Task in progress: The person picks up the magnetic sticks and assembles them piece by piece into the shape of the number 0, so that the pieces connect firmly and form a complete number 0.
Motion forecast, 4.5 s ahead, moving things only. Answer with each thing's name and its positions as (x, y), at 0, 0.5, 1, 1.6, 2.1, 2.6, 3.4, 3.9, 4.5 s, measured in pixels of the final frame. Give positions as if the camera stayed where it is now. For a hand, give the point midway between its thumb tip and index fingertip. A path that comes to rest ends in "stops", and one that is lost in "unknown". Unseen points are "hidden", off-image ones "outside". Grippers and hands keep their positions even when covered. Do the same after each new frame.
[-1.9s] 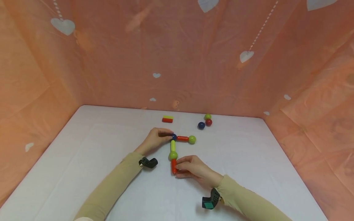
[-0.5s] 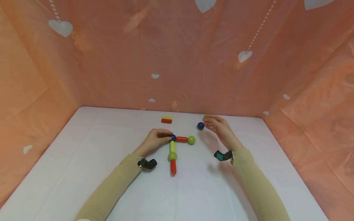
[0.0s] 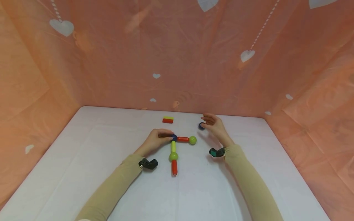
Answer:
blue magnetic ball: (201, 126) (202, 126) (202, 126) (203, 125) (196, 143) (187, 170) (178, 180) (177, 179) (175, 178)
right hand: (200, 119) (198, 124) (199, 125) (200, 125) (193, 143) (184, 169) (175, 181) (174, 178) (173, 177)

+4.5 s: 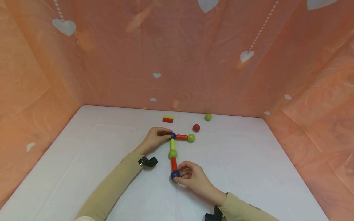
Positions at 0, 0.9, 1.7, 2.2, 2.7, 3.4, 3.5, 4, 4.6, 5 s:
right hand: (173, 175) (169, 174) (172, 171) (184, 134) (176, 114) (167, 127) stops

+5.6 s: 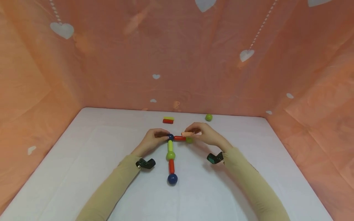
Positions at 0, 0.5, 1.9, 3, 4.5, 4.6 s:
peach magnetic stick: (187, 134) (193, 160) (185, 177) stops
right hand: (185, 135) (190, 161) (182, 178) (183, 175) (197, 125) (196, 126)

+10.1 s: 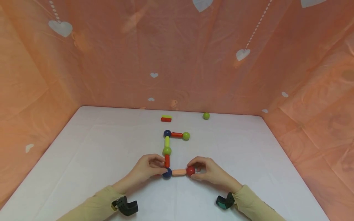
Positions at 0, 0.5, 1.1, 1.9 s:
right hand: (187, 172) (188, 171) (188, 171) (181, 120)

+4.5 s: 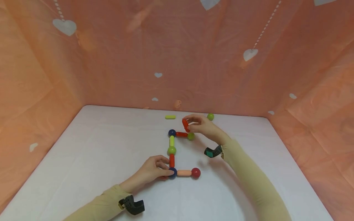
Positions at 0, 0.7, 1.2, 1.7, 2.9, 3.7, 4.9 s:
red magnetic stick: (186, 125) (195, 153) (194, 160) stops
right hand: (183, 124) (193, 151) (191, 157) (192, 157) (209, 131) (217, 113) (206, 118)

